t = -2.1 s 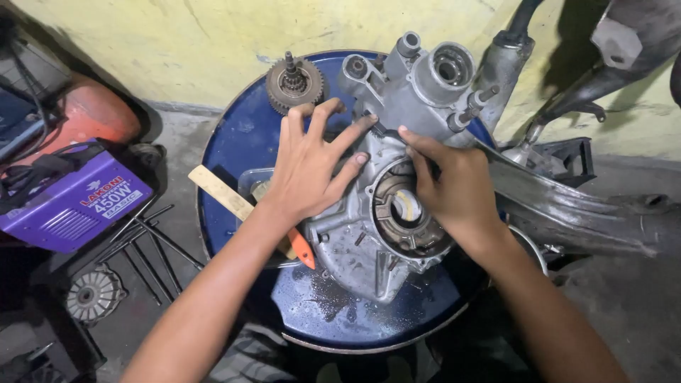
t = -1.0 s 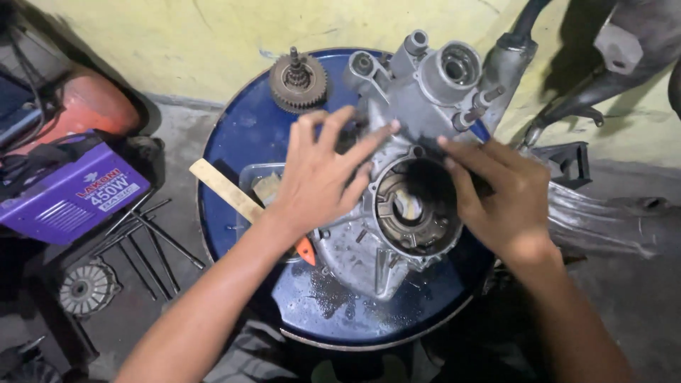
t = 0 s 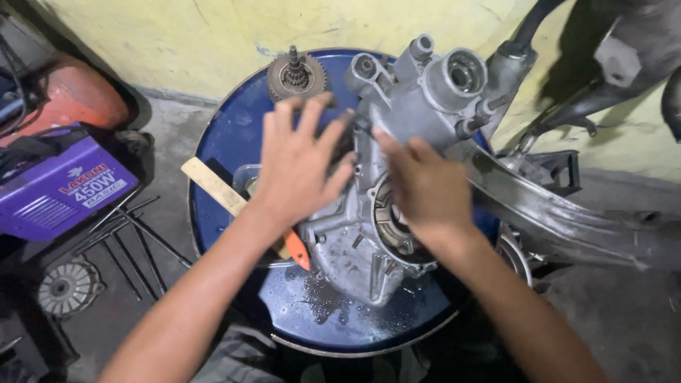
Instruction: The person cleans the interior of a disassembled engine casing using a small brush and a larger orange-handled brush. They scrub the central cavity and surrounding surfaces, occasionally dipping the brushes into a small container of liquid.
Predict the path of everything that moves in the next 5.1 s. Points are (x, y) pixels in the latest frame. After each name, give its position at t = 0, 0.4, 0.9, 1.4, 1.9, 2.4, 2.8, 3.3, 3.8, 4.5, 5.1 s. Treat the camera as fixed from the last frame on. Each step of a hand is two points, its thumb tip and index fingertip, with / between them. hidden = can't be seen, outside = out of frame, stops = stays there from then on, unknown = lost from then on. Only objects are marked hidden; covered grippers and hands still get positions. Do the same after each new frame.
small black cleaning brush: (372, 130) (418, 173) (428, 170) (372, 118) (449, 174) (408, 160) (417, 176) (415, 182) (430, 178) (379, 196) (380, 196)
left hand: (353, 150)/(345, 112) (386, 184)/(387, 142) (390, 206)/(396, 157) (365, 166)/(353, 97) (405, 227)/(414, 172) (382, 196)/(380, 154) (354, 162)/(349, 108) (340, 150)/(344, 118) (344, 158)/(346, 118) (274, 115)/(288, 94) (250, 103)/(251, 89)
right hand: (393, 160)/(378, 134) (434, 187)/(424, 166) (447, 187)/(430, 171) (393, 143)/(373, 124) (462, 193)/(449, 181) (423, 171)/(406, 162) (424, 193)/(406, 175) (433, 192)/(417, 174) (434, 183)/(413, 166) (400, 212)/(377, 194) (287, 212)/(282, 213)

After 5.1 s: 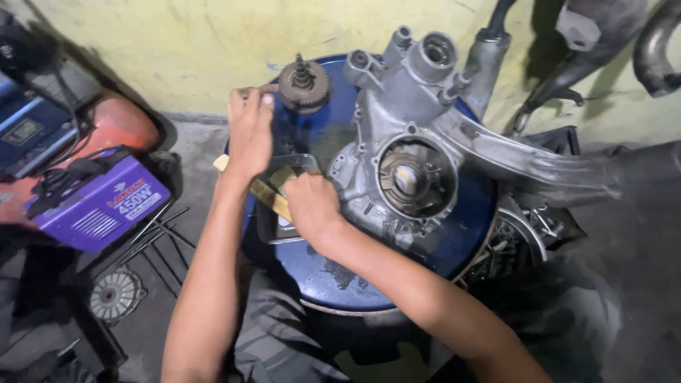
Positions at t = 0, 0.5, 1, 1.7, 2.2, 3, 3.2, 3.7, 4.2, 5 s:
small black cleaning brush: (379, 154) (380, 153) (487, 165) (473, 157) (481, 160) (495, 167) (494, 210) (503, 205) (508, 192) (496, 195)
left hand: (269, 96)/(269, 88) (295, 109)/(306, 101) (363, 152)/(365, 133) (386, 190)/(388, 145) (383, 194)/(387, 150) (385, 210)/(389, 148) (385, 210)/(389, 147) (385, 210)/(388, 150) (386, 212)/(388, 150) (397, 216)/(387, 197)
right hand: (304, 195)/(300, 197) (396, 176)/(376, 158) (492, 180)/(481, 166) (473, 172)/(465, 157) (481, 179)/(475, 163) (488, 190)/(480, 179) (505, 230)/(498, 234) (507, 217)/(504, 213) (510, 205)/(506, 197) (496, 212)/(492, 220)

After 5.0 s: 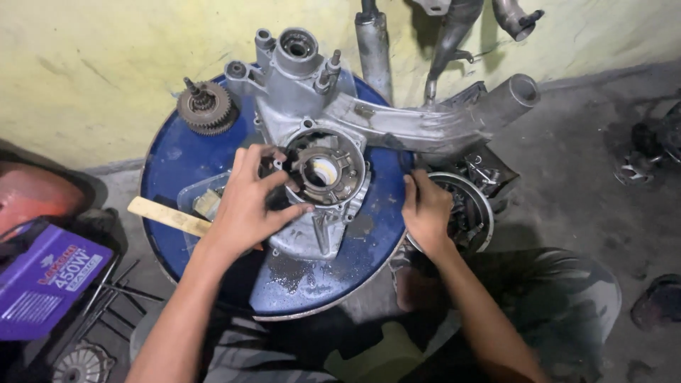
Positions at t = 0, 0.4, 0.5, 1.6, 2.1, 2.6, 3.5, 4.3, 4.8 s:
small black cleaning brush: (405, 163) (389, 170) (399, 161) (388, 175) (397, 168) (376, 157) hidden (359, 107) (342, 107)
left hand: (309, 208)/(294, 192) (302, 209)/(292, 187) (299, 208)/(290, 187) (293, 205)/(284, 189) (299, 206)/(289, 190) (299, 204)/(292, 190) (178, 128)/(187, 131) (214, 133)/(218, 141) (229, 139)/(233, 148)
right hand: (409, 179)/(409, 186) (399, 178)/(397, 186) (404, 177)/(401, 183) (393, 184)/(393, 180) (395, 178)/(389, 181) (376, 157)/(375, 168) (239, 193)/(235, 186) (372, 103)/(370, 102) (357, 105)/(350, 109)

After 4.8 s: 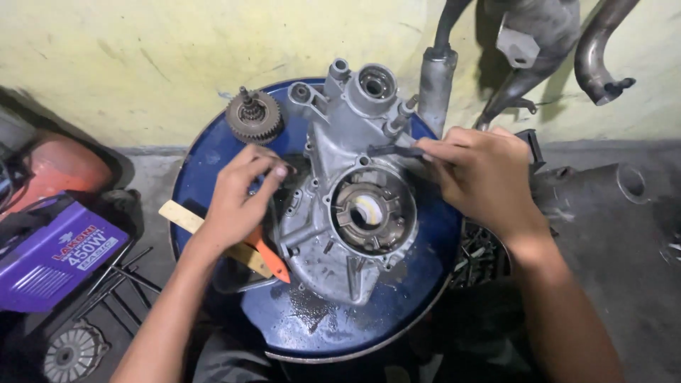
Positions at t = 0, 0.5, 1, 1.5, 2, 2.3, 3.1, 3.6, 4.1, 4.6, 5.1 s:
small black cleaning brush: (411, 152) (395, 162) (377, 165) (370, 188) (394, 184) (403, 176) (399, 182) (404, 175) (413, 187) (413, 191) (375, 190)
left hand: (283, 168)/(284, 176) (295, 180)/(299, 187) (323, 200)/(325, 169) (320, 203)/(326, 194) (314, 209)/(312, 203) (314, 210)/(310, 206) (313, 206)/(311, 202) (313, 210)/(311, 204) (313, 211)/(310, 205) (313, 208)/(311, 205) (313, 204)/(302, 211)
right hand: (428, 154)/(419, 156) (417, 175)/(403, 171) (395, 182)/(384, 175) (403, 187)/(395, 183) (413, 189)/(403, 184) (421, 185)/(407, 175) (404, 193)/(404, 189) (413, 197)/(419, 200) (425, 198)/(433, 208) (425, 202)/(429, 216) (382, 198)/(380, 203)

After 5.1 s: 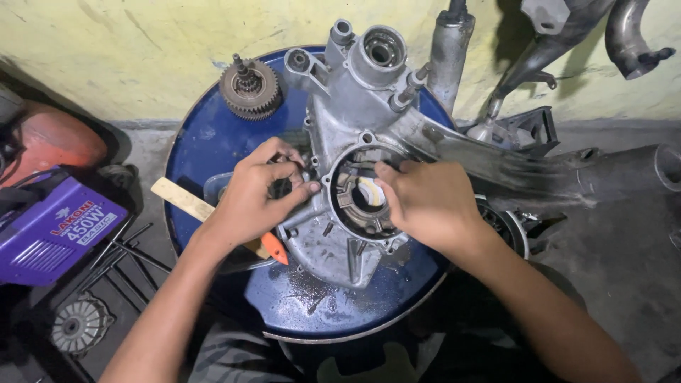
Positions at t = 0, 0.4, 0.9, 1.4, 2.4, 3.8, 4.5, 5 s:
small black cleaning brush: (378, 170) (399, 160) (385, 161) (312, 188) (353, 157) (483, 78) (438, 84) (442, 86)
left hand: (311, 184)/(299, 191) (309, 182)/(294, 193) (306, 178)/(294, 189) (245, 137)/(244, 143) (246, 141)/(247, 146) (285, 156)/(287, 159) (293, 163)/(293, 164) (296, 162)/(295, 168)
right hand: (386, 179)/(384, 184) (403, 163)/(415, 168) (415, 177)/(393, 169) (336, 204)/(300, 188) (356, 164)/(355, 153) (472, 90)/(493, 55) (439, 67)/(430, 70) (448, 63)/(448, 63)

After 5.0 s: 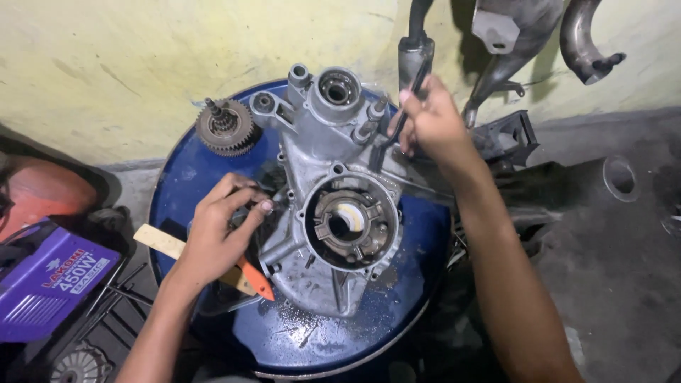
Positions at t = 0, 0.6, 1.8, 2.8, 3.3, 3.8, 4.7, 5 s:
small black cleaning brush: (403, 112) (402, 112) (424, 110) (405, 122) (418, 121) (426, 117) (400, 127) (451, 106)
left hand: (268, 201)/(268, 205) (262, 202)/(260, 206) (259, 202)/(257, 205) (250, 200)/(249, 204) (255, 203)/(254, 207) (256, 201)/(257, 205) (248, 199)/(251, 198) (230, 191)/(240, 191)
right hand: (405, 91)/(407, 90) (413, 84)/(412, 79) (439, 87)/(441, 83) (414, 98)/(414, 91) (429, 100)/(429, 96) (435, 96)/(440, 86) (411, 106)/(412, 100) (472, 85)/(471, 87)

